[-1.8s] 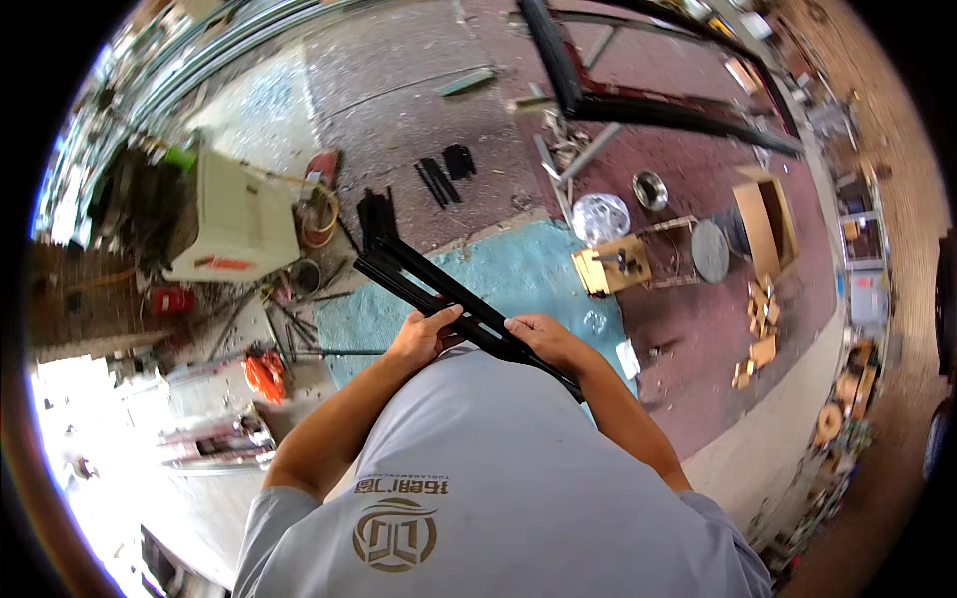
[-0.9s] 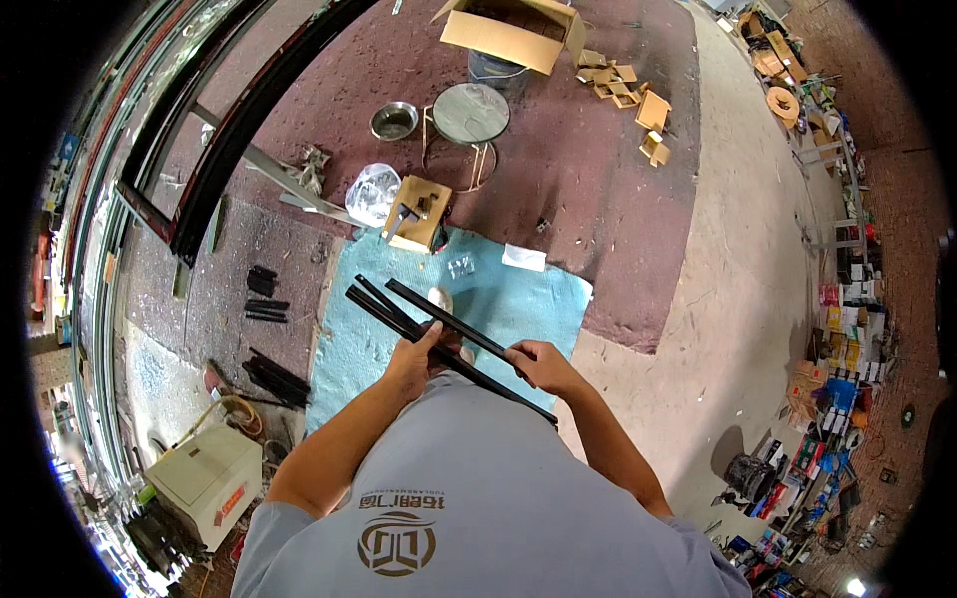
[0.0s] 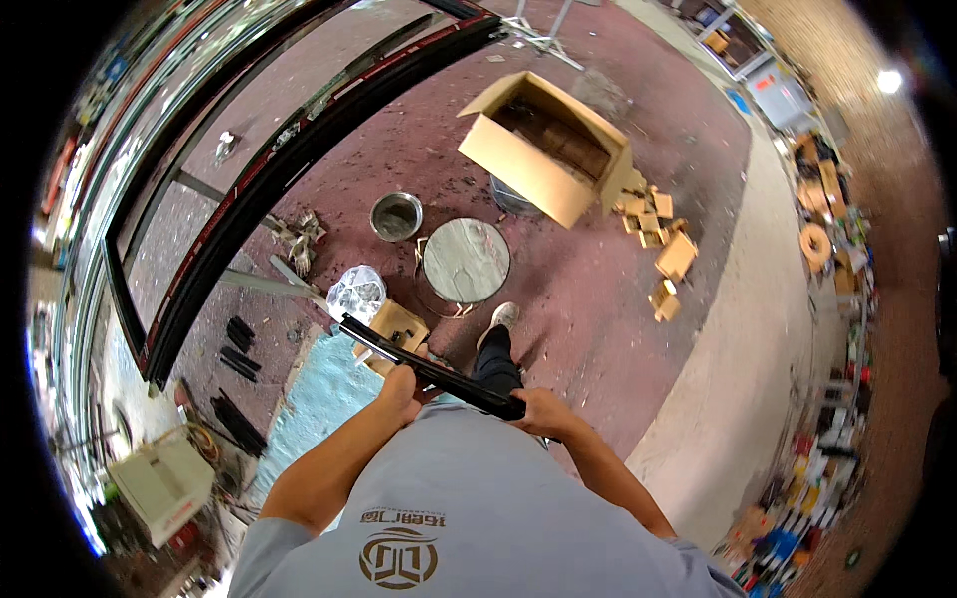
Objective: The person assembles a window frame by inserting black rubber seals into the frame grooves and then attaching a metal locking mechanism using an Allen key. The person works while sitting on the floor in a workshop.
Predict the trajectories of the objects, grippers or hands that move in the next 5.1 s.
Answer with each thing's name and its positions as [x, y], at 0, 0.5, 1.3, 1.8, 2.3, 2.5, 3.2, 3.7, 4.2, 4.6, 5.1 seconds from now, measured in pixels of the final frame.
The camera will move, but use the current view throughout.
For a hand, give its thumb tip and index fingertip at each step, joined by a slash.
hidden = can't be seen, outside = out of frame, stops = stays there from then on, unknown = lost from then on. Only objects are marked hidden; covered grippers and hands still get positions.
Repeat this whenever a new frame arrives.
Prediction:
long black strip: [431, 371] [532, 288] [477, 202] [575, 150] [511, 107] [507, 108] stops
long black strip: hidden hidden hidden hidden hidden hidden hidden hidden hidden [547, 138] [402, 138]
left hand: [422, 346]/[427, 361] [470, 272]/[480, 278] [463, 223]/[466, 221] [390, 223]/[394, 227] [405, 220]/[404, 223] [409, 212]/[405, 214] [408, 223]/[403, 219] [413, 222]/[407, 218] [409, 224]/[402, 220] [413, 223]/[407, 220] [416, 220]/[409, 219]
right hand: [504, 423]/[516, 400] [594, 332]/[584, 317] [519, 248]/[518, 240] [584, 177]/[597, 184] [508, 121]/[521, 124] [506, 118]/[517, 121] [525, 114]/[526, 122] [531, 120]/[529, 131] [528, 127]/[533, 130] [547, 102]/[545, 105] [429, 92]/[425, 88]

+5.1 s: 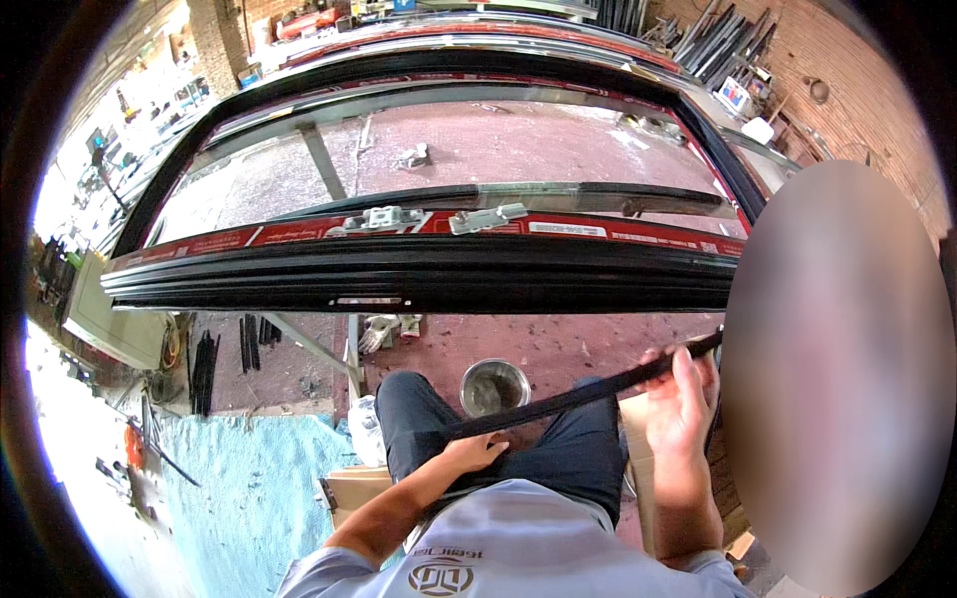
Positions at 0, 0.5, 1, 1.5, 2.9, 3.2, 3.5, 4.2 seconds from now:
black window frame with red tape: [426, 262] [426, 262] [426, 262] [426, 262] [426, 262] [426, 262] [552, 245] [557, 249]
long black strip: [583, 395] [659, 320] [659, 311] [531, 311] hidden hidden hidden hidden
long black strip: hidden hidden hidden hidden [786, 387] [854, 370] [869, 331] [809, 271]
left hand: [507, 446]/[501, 433] [500, 445]/[496, 434] [496, 444]/[492, 432] [503, 443]/[499, 432] [420, 425]/[417, 410] [234, 293]/[229, 279] [213, 230]/[215, 214] [211, 226]/[221, 216]
right hand: [681, 352]/[680, 339] [642, 313]/[618, 329] [626, 303]/[606, 330] [645, 304]/[630, 327] [777, 415]/[758, 412] [860, 374]/[862, 347] [884, 312]/[877, 293] [817, 295]/[811, 282]

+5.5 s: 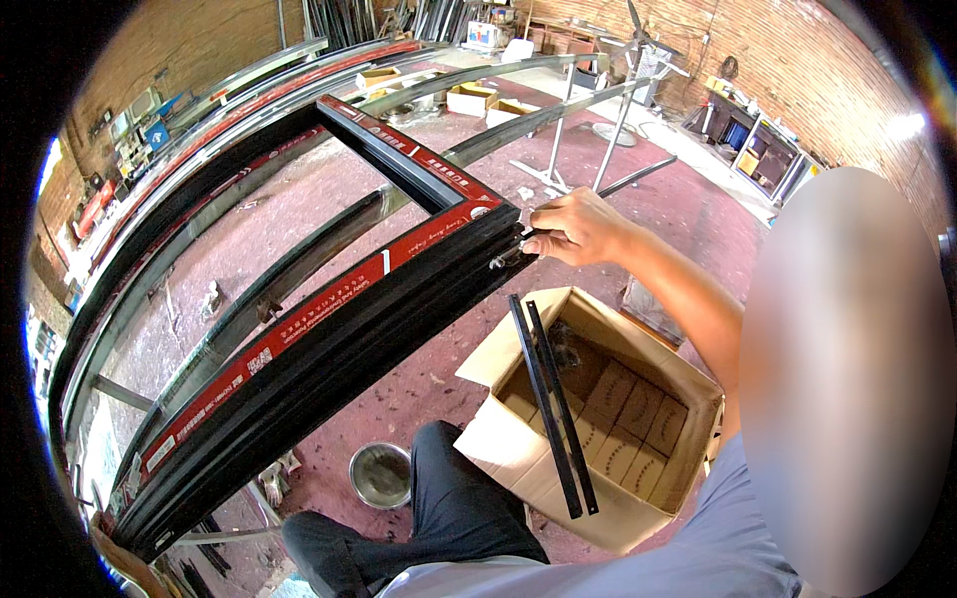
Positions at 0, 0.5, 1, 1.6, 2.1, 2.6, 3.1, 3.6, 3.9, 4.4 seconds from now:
black window frame with red tape: [307, 359] [303, 363] [300, 367] [302, 354] [304, 354] [194, 462] [152, 505] [142, 523] [156, 499] [251, 408]
long black strip: [601, 194] [593, 205] [571, 213] [585, 203] hidden hidden hidden hidden hidden hidden
silver metal lock piece: [122, 495] [122, 495] [122, 495] [122, 495] [122, 495] [122, 495] [122, 495] [123, 504] [127, 534] [300, 461]
right hand: [527, 252]/[543, 236] [524, 251]/[551, 240] [552, 213]/[563, 211] [651, 161]/[642, 163] [583, 210]/[539, 206] [590, 246]/[573, 191] [141, 518]/[118, 503] [126, 515]/[111, 501] [135, 552]/[105, 529] [312, 473]/[267, 441]

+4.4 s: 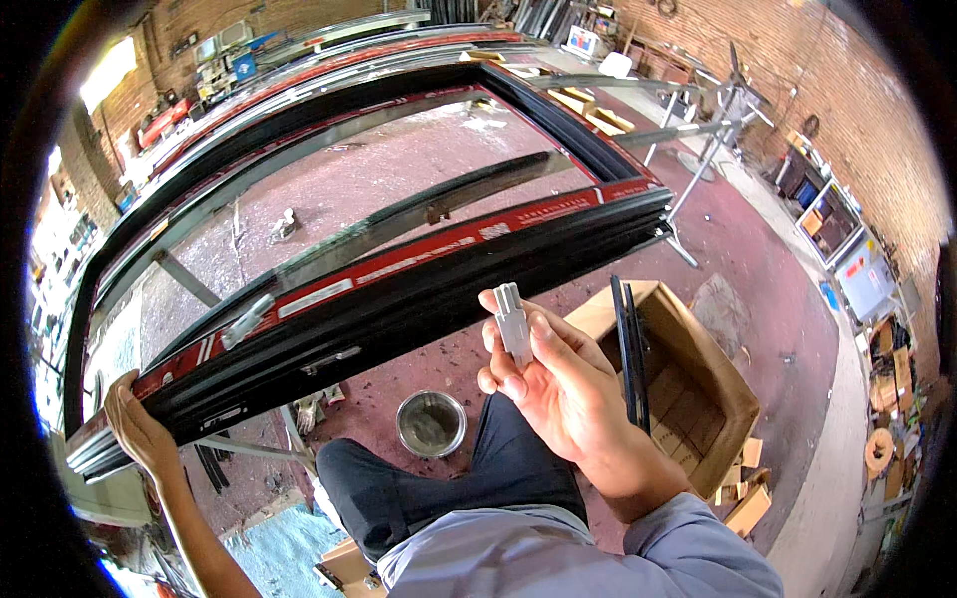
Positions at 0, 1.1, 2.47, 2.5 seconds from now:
black window frame with red tape: [366, 306] [410, 274] stops
silver metal lock piece: [511, 321] [665, 220] [644, 229] [644, 229]
right hand: [548, 320]/[489, 296] [667, 230]/[667, 221] [665, 247]/[669, 242] [667, 255]/[670, 255]

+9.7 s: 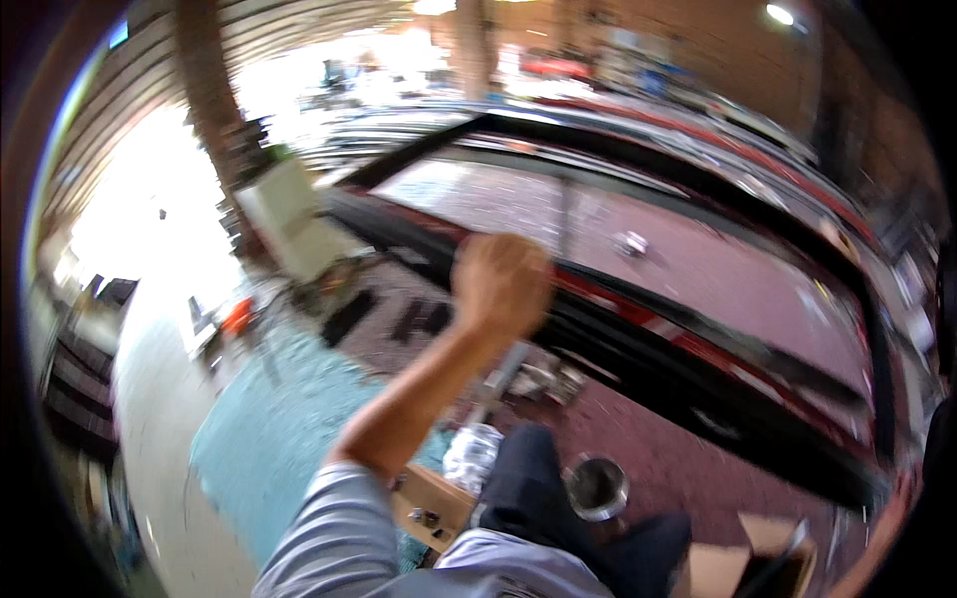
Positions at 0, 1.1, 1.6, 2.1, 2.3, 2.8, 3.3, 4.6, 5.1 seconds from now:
black window frame with red tape: [613, 336] [700, 396] [709, 394] [627, 345] [620, 343] [621, 340] [608, 335] [634, 352] [712, 308]
silver metal lock piece: hidden [875, 495] [866, 499] [870, 505] [862, 492] [846, 486] hidden hidden hidden
left hand: [530, 262]/[524, 257] [484, 237]/[486, 224] [493, 242]/[495, 229] [528, 250]/[529, 248] [529, 254]/[530, 253] [553, 346]/[543, 254] [547, 342]/[540, 255] [597, 342]/[586, 288] [404, 474]/[403, 470]

